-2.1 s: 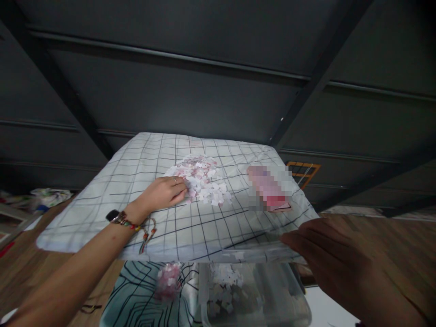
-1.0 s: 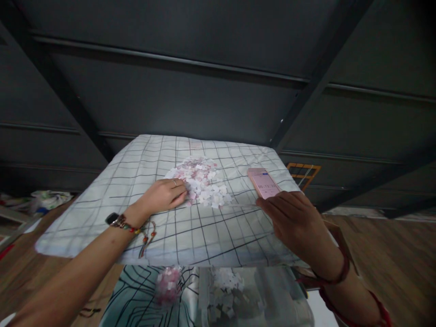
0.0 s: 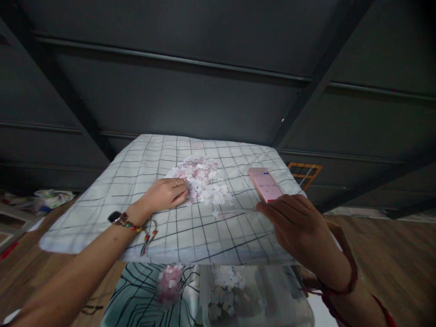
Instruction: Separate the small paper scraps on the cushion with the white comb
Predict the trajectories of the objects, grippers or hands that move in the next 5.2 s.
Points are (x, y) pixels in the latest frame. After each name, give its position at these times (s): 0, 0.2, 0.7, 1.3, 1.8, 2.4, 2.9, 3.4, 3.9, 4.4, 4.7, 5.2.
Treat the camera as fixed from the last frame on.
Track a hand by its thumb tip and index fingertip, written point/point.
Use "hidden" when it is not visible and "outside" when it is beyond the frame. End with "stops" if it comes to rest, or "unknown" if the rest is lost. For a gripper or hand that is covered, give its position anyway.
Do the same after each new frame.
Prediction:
white comb: (242, 212) (236, 211) (241, 199) (238, 209) (241, 210) (253, 219) (256, 219) (253, 219) (252, 219) (257, 203) (255, 204) (268, 219)
right hand: (274, 212)/(256, 209) (269, 211)/(249, 210) (268, 201)/(252, 199) (268, 206)/(250, 204) (270, 210)/(253, 208) (283, 224)/(266, 217) (280, 218)/(266, 212) (279, 220)/(264, 214) (278, 221)/(262, 213) (284, 202)/(270, 195) (281, 203)/(267, 196) (301, 220)/(283, 212)

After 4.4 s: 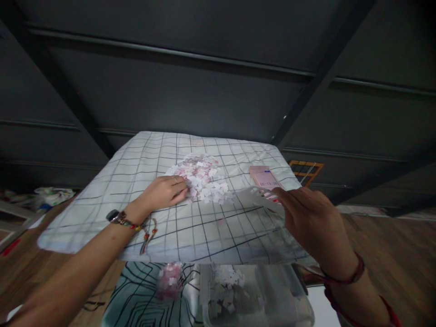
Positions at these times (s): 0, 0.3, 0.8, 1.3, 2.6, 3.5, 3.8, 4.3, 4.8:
white comb: (259, 202) (257, 203) (270, 219) (260, 210) (269, 219) (260, 211) (258, 209) (257, 207) (257, 206)
left hand: (186, 191)/(184, 191) (186, 190)/(185, 191) (187, 190)/(185, 191) (187, 190)/(184, 191) (187, 190)/(185, 191) (186, 190)/(184, 191) (186, 190)/(185, 190) (204, 202)/(213, 196) (221, 216)/(229, 212)
right hand: (286, 201)/(272, 193) (284, 202)/(269, 195) (304, 220)/(285, 211) (285, 209)/(270, 204) (298, 214)/(281, 209) (283, 207)/(271, 201) (282, 203)/(269, 199) stops

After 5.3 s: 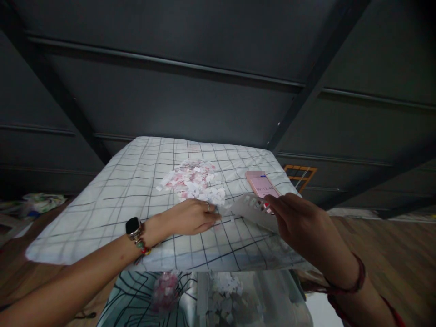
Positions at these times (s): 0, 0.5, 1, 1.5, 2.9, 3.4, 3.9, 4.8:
white comb: (253, 212) (267, 220) (263, 220) (272, 230) (265, 223) (266, 224) (265, 222) (252, 226)
left hand: (213, 224)/(220, 221) (209, 210)/(213, 211) (205, 208)/(207, 209) (206, 210)/(206, 211) (223, 216)/(221, 212) (200, 203)/(202, 205) (200, 205)/(199, 207) (197, 202)/(197, 205)
right hand: (279, 208)/(264, 201) (292, 220)/(278, 212) (288, 219)/(273, 213) (297, 222)/(279, 215) (295, 221)/(272, 216) (292, 225)/(272, 217) (296, 224)/(275, 214) (277, 224)/(259, 215)

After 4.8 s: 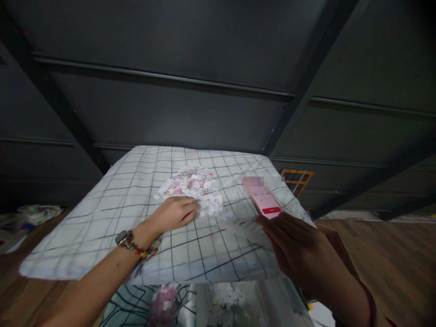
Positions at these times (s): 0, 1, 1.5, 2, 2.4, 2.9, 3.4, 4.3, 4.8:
white comb: (249, 233) (223, 236) (232, 234) (215, 232) (220, 231) (229, 230) (224, 238) (174, 273) (222, 238)
left hand: (196, 210)/(196, 213) (182, 196)/(185, 194) (153, 191)/(146, 181) (153, 192)/(147, 187) (152, 192)/(147, 187) (151, 192)/(147, 187) stops
right hand: (273, 232)/(255, 223) (251, 249)/(229, 235) (246, 239)/(236, 227) (225, 240)/(214, 228) (233, 238)/(221, 224) (259, 245)/(244, 239) (262, 285)/(235, 262) (196, 313)/(174, 293) (234, 261)/(225, 243)

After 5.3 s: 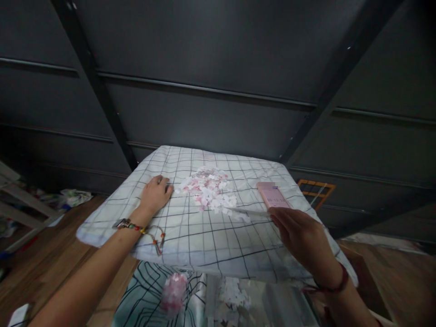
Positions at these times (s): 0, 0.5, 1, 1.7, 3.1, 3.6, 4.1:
white comb: (249, 213) (255, 212) (255, 219) (257, 219) (250, 215) stops
clear plastic bin: (262, 305) (262, 305) (262, 305) (262, 305) (263, 316) hidden hidden
bin lined with green patterned cloth: (163, 299) (163, 299) (163, 299) (163, 299) (164, 290) (159, 298) (153, 306)
left hand: (171, 185)/(168, 180) (171, 185)/(168, 180) (171, 185)/(168, 180) (171, 185)/(169, 180) outside unknown
right hand: (279, 217)/(268, 213) (287, 215)/(273, 212) (288, 218)/(272, 215) (289, 219)/(272, 215) outside unknown

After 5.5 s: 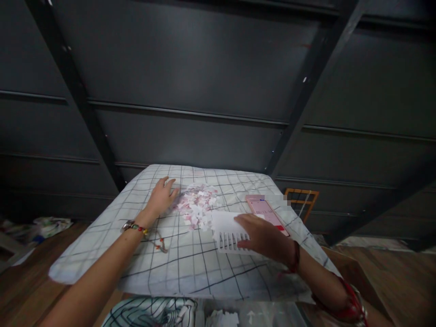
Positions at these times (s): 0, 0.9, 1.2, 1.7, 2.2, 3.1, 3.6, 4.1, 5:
white comb: (233, 231) (231, 214) (235, 213) (226, 224) (214, 229) (212, 226) (214, 228) (215, 230) (205, 234)
left hand: (178, 188)/(175, 180) (167, 195)/(165, 191) (167, 194)/(164, 189) (168, 195)/(165, 190) stops
right hand: (241, 243)/(236, 224) (256, 216)/(241, 212) (269, 215)/(248, 211) (257, 222)/(242, 224) (231, 226)/(227, 233) (230, 221)/(225, 227) (237, 221)/(228, 228) (240, 224)/(228, 230) (225, 230)/(218, 235)

